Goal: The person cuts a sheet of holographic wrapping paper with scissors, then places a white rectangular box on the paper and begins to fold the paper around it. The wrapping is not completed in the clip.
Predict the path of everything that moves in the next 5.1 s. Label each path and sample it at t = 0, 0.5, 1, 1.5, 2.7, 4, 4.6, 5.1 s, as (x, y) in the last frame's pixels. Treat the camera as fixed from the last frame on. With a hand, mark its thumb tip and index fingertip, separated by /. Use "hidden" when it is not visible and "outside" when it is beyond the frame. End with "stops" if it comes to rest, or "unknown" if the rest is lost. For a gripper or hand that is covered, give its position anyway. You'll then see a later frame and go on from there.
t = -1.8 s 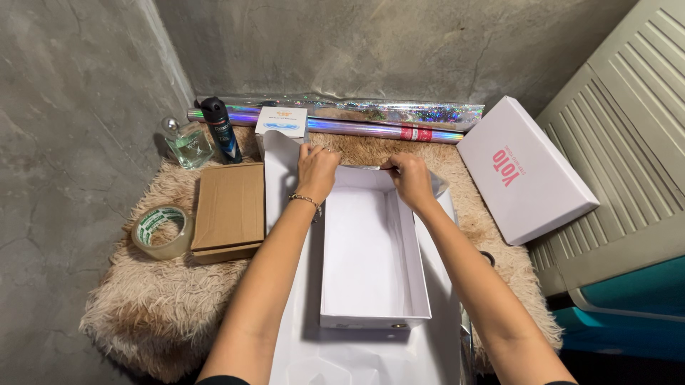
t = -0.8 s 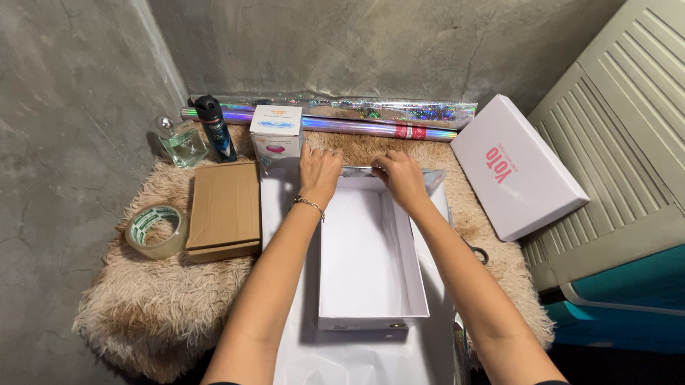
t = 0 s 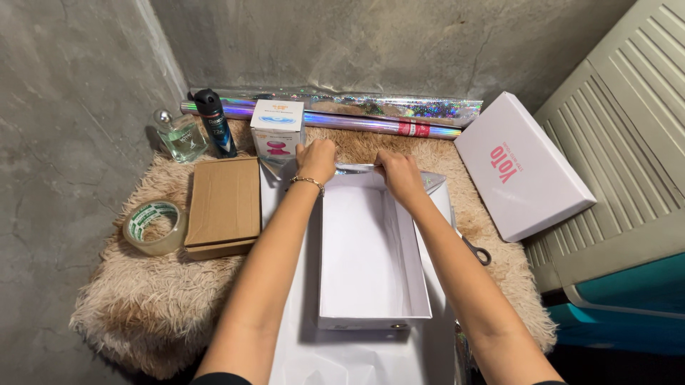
left hand: (327, 161)/(333, 163) (330, 159)/(335, 163) (331, 160)/(334, 163) (337, 191)/(341, 167) (327, 164)/(334, 160) (327, 178)/(329, 178) (329, 163)/(333, 165) (331, 165)/(335, 164)

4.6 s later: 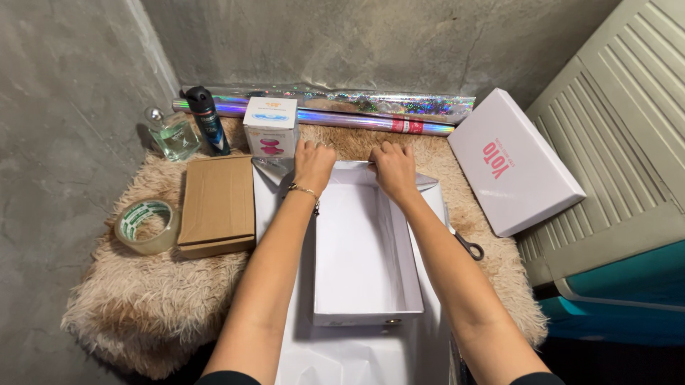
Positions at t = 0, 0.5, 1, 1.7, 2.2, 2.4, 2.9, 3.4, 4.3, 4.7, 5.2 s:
holographic wrapping paper sheet with white back: (355, 338) (359, 338) (353, 337) (343, 350) (343, 350) (343, 350) (340, 340) (345, 351) (350, 326) (396, 289) (353, 247)
open white rectangular box: (364, 246) (364, 246) (364, 245) (364, 236) (361, 245) (362, 251) (363, 252) (361, 261) (358, 239) stops
left hand: (322, 160)/(326, 162) (325, 162)/(328, 160) (325, 208)/(328, 184) (329, 200)/(334, 186) (340, 289)/(339, 263) (339, 290)/(338, 264) (336, 288)/(339, 268) (339, 295)/(338, 289) (283, 264)/(319, 251) outside/(399, 351) (352, 318)/(358, 301)
right hand: (369, 165)/(375, 162) (372, 164)/(376, 162) (372, 168)/(374, 161) (408, 257)/(378, 232) (406, 250)/(392, 238) (398, 297)/(392, 293) (438, 362)/(421, 355) (464, 339)/(454, 327) (460, 296)/(455, 292) (455, 277)/(454, 273) (455, 277)/(453, 270)

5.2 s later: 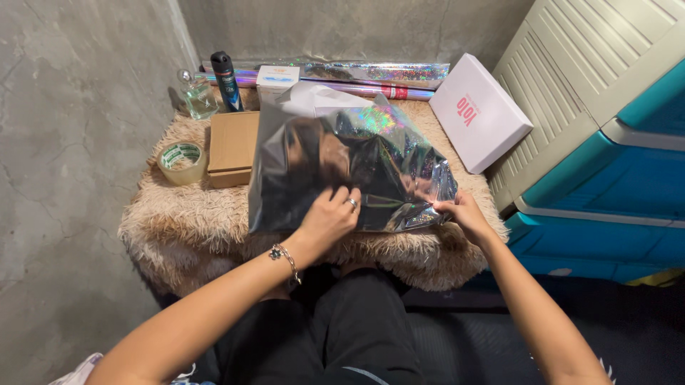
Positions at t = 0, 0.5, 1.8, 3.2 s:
left hand: (346, 213)/(351, 199) (335, 206)/(346, 196) (336, 215)/(337, 198) (345, 212)/(340, 203)
right hand: (438, 205)/(436, 200) (430, 202)/(428, 193) (381, 215)/(381, 197) (371, 215)/(375, 201)

